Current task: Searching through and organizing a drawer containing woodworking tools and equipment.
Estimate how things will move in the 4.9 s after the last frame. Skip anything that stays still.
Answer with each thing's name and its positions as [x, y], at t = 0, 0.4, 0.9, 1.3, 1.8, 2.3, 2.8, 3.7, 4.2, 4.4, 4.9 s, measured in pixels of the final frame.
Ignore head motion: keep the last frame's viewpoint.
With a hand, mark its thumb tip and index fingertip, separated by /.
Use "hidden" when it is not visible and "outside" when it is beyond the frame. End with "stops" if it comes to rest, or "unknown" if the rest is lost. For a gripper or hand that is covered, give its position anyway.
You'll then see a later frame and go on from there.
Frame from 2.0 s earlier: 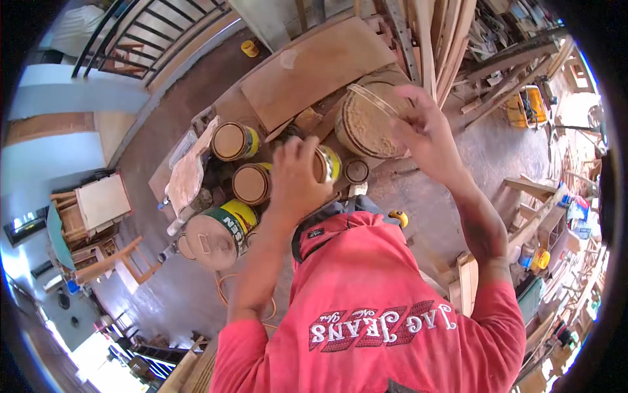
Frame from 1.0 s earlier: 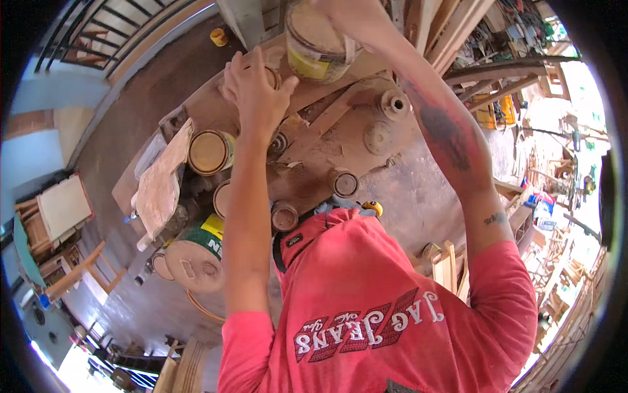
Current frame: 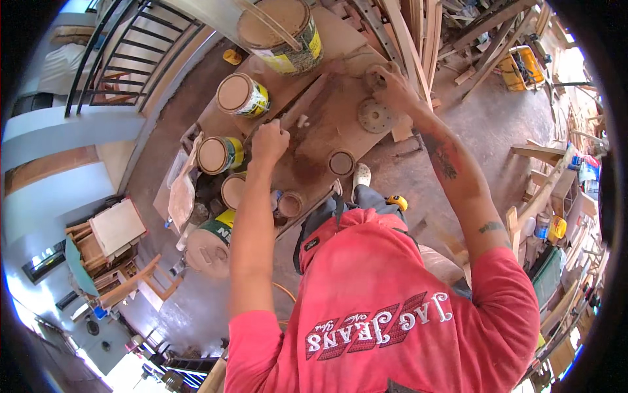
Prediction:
long wooden strip: [304, 98] [282, 97] [305, 93] [295, 111] stops
dusty metal pulley: [377, 79] [375, 79] [372, 78] [375, 78] [369, 58] stops
small dusty brown tin: [289, 204] [289, 204] [289, 204] [288, 204] [287, 203] [302, 165] [295, 141] stops
small tin with dark rim: [341, 163] [341, 163] [341, 163] [341, 163] [341, 163] [345, 126] [339, 92] stops
small blue can: [275, 199] [275, 199] [275, 199] [275, 199] [275, 199] [275, 199] [275, 199] [330, 143] [339, 125] [328, 129] [328, 129]
dusty spray can: hidden [258, 241] [258, 241] [258, 241] [258, 241] [258, 241] [265, 237] [275, 230] [274, 231] [276, 236] [283, 238]
left hand: [283, 131]/[278, 128] [240, 128]/[236, 118] [273, 124]/[268, 112] [324, 192]/[312, 169] [301, 211]/[294, 184] [305, 170]/[295, 146] [259, 189]/[236, 170] [290, 231]/[269, 231] [285, 227]/[268, 226] [287, 233]/[269, 232] [293, 237]/[273, 235]
right hand: [378, 91]/[371, 66] [377, 92]/[368, 68] [374, 89]/[366, 64] [376, 89]/[370, 64] [364, 73]/[370, 48] [353, 140]/[350, 104] [339, 147]/[337, 115] [337, 144]/[342, 124] [350, 130]/[355, 108] [349, 138]/[357, 119] [303, 207]/[284, 196]

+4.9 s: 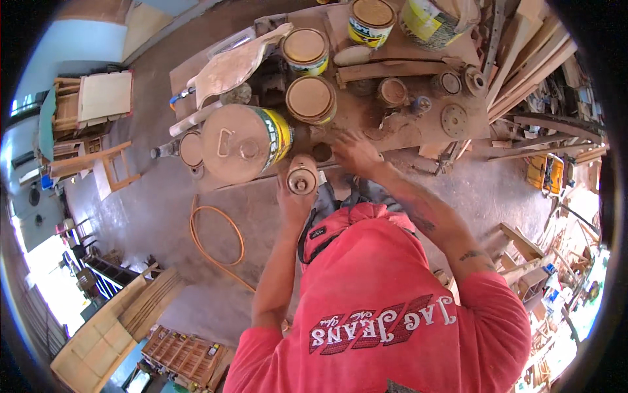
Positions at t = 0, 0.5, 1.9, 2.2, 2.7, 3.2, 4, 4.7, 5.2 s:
dusty spray can: [302, 176] [283, 198] [365, 93] [363, 90] [354, 80] [358, 83] [380, 97] [369, 104] [369, 104]
small open rusty cup: [322, 152] [320, 153] [415, 123] stops
large green and yellow Boysen thinner can: [245, 143] [245, 143] [245, 143] [246, 139] [251, 175] [253, 178] [302, 150] [293, 132] [293, 132]
small yellow-label paint can: [191, 149] [191, 149] [191, 149] [191, 149] [191, 149] [191, 149] [191, 149] [184, 151] [186, 192]
left hand: [316, 180]/[295, 166] [301, 196]/[282, 189] [267, 189]/[225, 186] [273, 150]/[219, 101] [278, 218]/[217, 184] [277, 218]/[212, 189] [354, 186]/[359, 141] [222, 149]/[180, 136] [229, 199]/[190, 182]
right hand: [337, 157]/[327, 135] [322, 165]/[318, 137] [372, 123]/[401, 99] [357, 95]/[383, 67] [348, 101]/[372, 69] [352, 100]/[377, 68] [372, 112]/[404, 92] [330, 165]/[325, 154] [339, 182]/[346, 164]

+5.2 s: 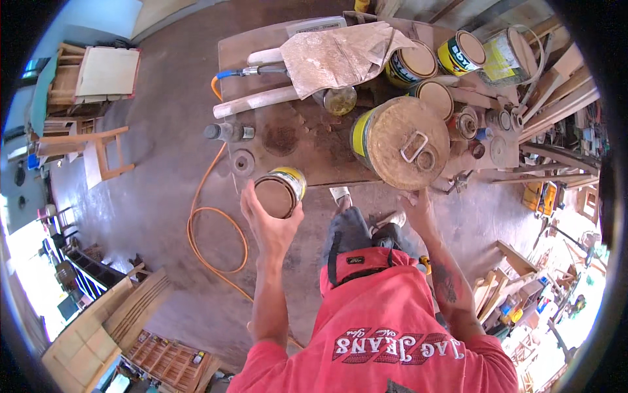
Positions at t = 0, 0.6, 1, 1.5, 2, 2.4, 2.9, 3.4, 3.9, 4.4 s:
small yellow-label paint can: [280, 192] [322, 144] [367, 173] hidden hidden hidden hidden hidden hidden hidden
wooden drawer: hidden hidden [470, 163] [470, 163] [470, 163] [465, 160] [467, 161] [467, 164] [469, 173] [457, 183]
left hand: [295, 204]/[250, 178] [293, 144]/[247, 125] [437, 210]/[441, 197] [441, 191]/[437, 177] [438, 169]/[426, 164] [422, 161]/[411, 160] [428, 164]/[417, 159] [427, 171]/[417, 165] [418, 175]/[411, 170] [423, 207]/[415, 206]
right hand: [401, 195]/[410, 178] [439, 231]/[453, 217] [443, 261]/[441, 261] [458, 192]/[454, 187] [485, 158]/[491, 158] [488, 156]/[490, 156] [489, 156]/[487, 154] [490, 157]/[487, 156] [490, 177]/[489, 177] [480, 200]/[479, 196]

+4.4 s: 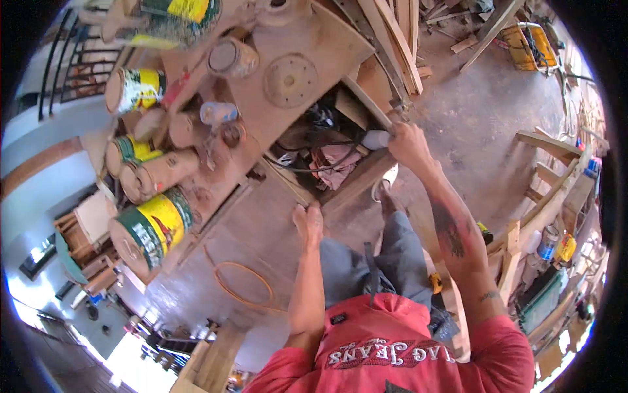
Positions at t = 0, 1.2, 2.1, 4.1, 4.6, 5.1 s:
wooden drawer: [329, 145] [348, 157] stops
bundle of dark rubber straps: [319, 116] [333, 108] [309, 182] [279, 196] [287, 197] [277, 194]
orange plastic tool housing: hidden hidden hidden hidden [306, 122] [324, 148]
pink rag: [336, 163] [336, 163] hidden [302, 154] [301, 152] [300, 149]
short wooden stick: hidden hidden [291, 144] [252, 182] [241, 188] [247, 180]
left hand: [314, 199]/[313, 199] [325, 241]/[316, 228] [370, 197]/[380, 153] [278, 166]/[278, 156] [277, 167]/[278, 157] [276, 164]/[276, 152]
right hand: [394, 134]/[393, 129] [335, 130]/[352, 100] [308, 241]/[332, 208] [333, 169]/[335, 182] [274, 133]/[305, 122] [314, 163]/[319, 159]

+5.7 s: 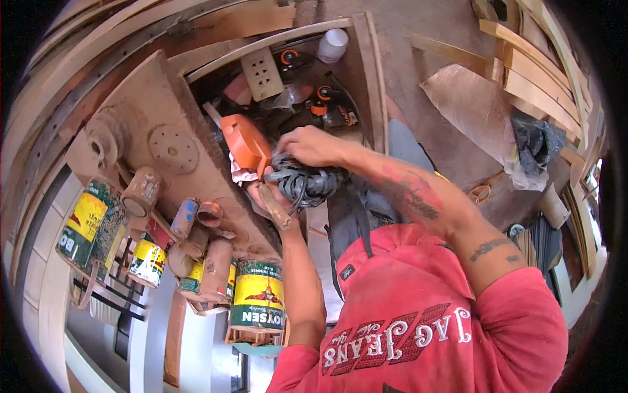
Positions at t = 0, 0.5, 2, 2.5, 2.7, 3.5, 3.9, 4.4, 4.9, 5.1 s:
bundle of dark rubber straps: [306, 180] [308, 181] [308, 180] [302, 177] [327, 148] [301, 84] [308, 61] [330, 48] [366, 85] [366, 85]
orange plastic tool housing: [245, 142] [246, 145] [255, 139] [257, 137] [265, 126] hidden hidden hidden hidden hidden
pink rag: [240, 172] [239, 175] [249, 165] [247, 163] [254, 150] [250, 101] stops
short wooden stick: [274, 206] [280, 204] [282, 203] [284, 198] [309, 173] [261, 34] [273, 26] [251, 30] stops
tangle of orange wire and black cable: hidden hidden hidden hidden hidden [266, 142] [259, 106] [260, 66] [264, 69] [273, 67]
left hand: [268, 173]/[258, 171] [269, 167]/[264, 174] [268, 172]/[266, 171] [273, 173]/[271, 165] [299, 153]/[287, 146] [277, 123]/[273, 134] [278, 75]/[271, 100] [292, 44]/[282, 64] [306, 44]/[283, 69] [344, 43]/[305, 64]
right hand: [289, 150]/[284, 147] [339, 101]/[329, 86] [353, 127]/[352, 120] [315, 201]/[301, 160] [338, 164]/[326, 133] [295, 74]/[267, 59] [326, 67]/[300, 37] [355, 44]/[319, 10] [263, 126]/[249, 127] [279, 97]/[267, 97]

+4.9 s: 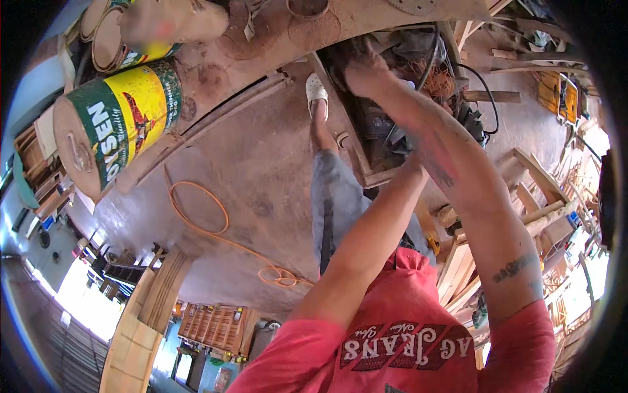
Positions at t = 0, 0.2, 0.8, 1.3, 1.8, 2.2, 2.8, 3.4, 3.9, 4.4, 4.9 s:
wooden drawer: [392, 103] [392, 103] [392, 103] [395, 101] [380, 109] [389, 108] [370, 111] [372, 101] stops
tangle of orange wire and black cable: [434, 81] [435, 87] [436, 108] [437, 123] [437, 123] [437, 123] [367, 142] hidden hidden hidden hidden
left hand: [448, 112]/[429, 93] [441, 135]/[422, 105] [353, 100]/[320, 90] [354, 135]/[337, 116] [350, 149]/[334, 132] [358, 152]/[349, 137] [352, 154]/[347, 144] [360, 96]/[353, 86] [361, 118]/[352, 98] [395, 79]/[397, 53] [349, 79]/[329, 63]
right hand: [356, 66]/[349, 52] [378, 79]/[370, 67] [413, 80]/[407, 64] [438, 56]/[455, 44] [441, 82]/[443, 81] [447, 92]/[449, 92] [355, 98]/[357, 68] [369, 147]/[369, 135] [363, 159]/[360, 150] stops

